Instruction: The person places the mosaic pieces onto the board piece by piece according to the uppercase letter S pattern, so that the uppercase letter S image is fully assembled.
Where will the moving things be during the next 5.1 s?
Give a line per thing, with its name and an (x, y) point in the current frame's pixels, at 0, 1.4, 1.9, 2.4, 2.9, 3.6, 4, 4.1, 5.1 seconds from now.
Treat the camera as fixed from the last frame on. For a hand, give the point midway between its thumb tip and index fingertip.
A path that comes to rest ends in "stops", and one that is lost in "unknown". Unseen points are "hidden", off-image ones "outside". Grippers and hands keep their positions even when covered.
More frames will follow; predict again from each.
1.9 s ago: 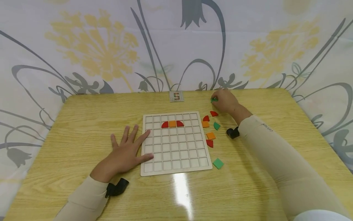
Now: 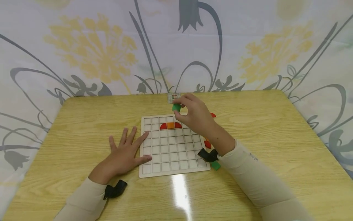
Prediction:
green square tile: (176, 108) (164, 121) (164, 130) (165, 133) stops
right hand: (175, 108) (164, 122) (163, 131) (164, 134) (165, 135) (164, 134) (164, 134) (164, 134) (176, 124)

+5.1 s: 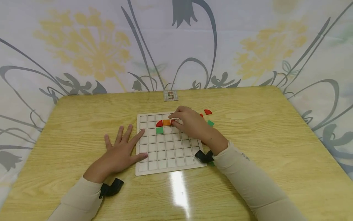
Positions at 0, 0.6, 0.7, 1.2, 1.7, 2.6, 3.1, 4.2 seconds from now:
red quarter-circle tile: (207, 112) (207, 112) (207, 112) (207, 112) (207, 111) (203, 112) (203, 110) (171, 115)
right hand: (172, 121) (199, 110) (201, 109) (208, 109) (207, 112) (202, 113) (203, 111) (172, 114)

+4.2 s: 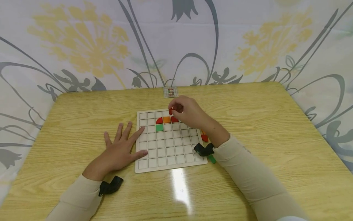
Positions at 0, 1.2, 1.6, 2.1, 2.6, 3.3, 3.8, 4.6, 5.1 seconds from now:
red quarter-circle tile: (171, 112) (159, 132) stops
right hand: (172, 111) (159, 131) (160, 133) (160, 134) (159, 135) (160, 135) (160, 135) (178, 118) (195, 113)

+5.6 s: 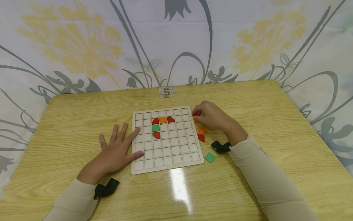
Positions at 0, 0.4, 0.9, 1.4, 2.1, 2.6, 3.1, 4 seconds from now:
orange square tile: (196, 118) (196, 119) (196, 118) (197, 119) (197, 119) (199, 114) (189, 113) (172, 111)
right hand: (194, 116) (195, 118) (195, 120) (196, 120) (196, 121) (197, 115) (188, 115) (172, 112)

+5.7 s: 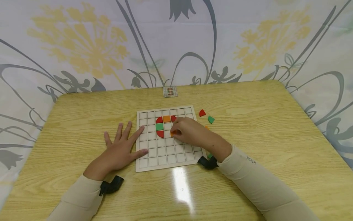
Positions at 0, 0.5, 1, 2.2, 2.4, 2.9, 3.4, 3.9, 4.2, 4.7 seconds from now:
right hand: (174, 135) (173, 134) (172, 134) (170, 133) (170, 134) (171, 133) (184, 117) (201, 108) (202, 109) (202, 112)

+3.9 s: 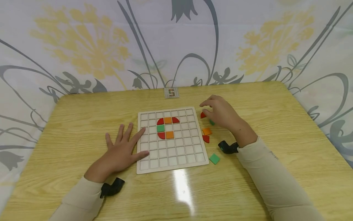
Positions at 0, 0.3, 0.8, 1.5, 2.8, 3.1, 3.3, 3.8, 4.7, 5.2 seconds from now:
red quarter-circle tile: (203, 115) (203, 115) (203, 114) (203, 115) (203, 115) (202, 115) (202, 116) (203, 115) (204, 112) (203, 108)
right hand: (203, 110) (204, 111) (204, 113) (204, 114) (205, 116) (204, 116) (203, 116) (201, 115) (201, 113) (200, 110)

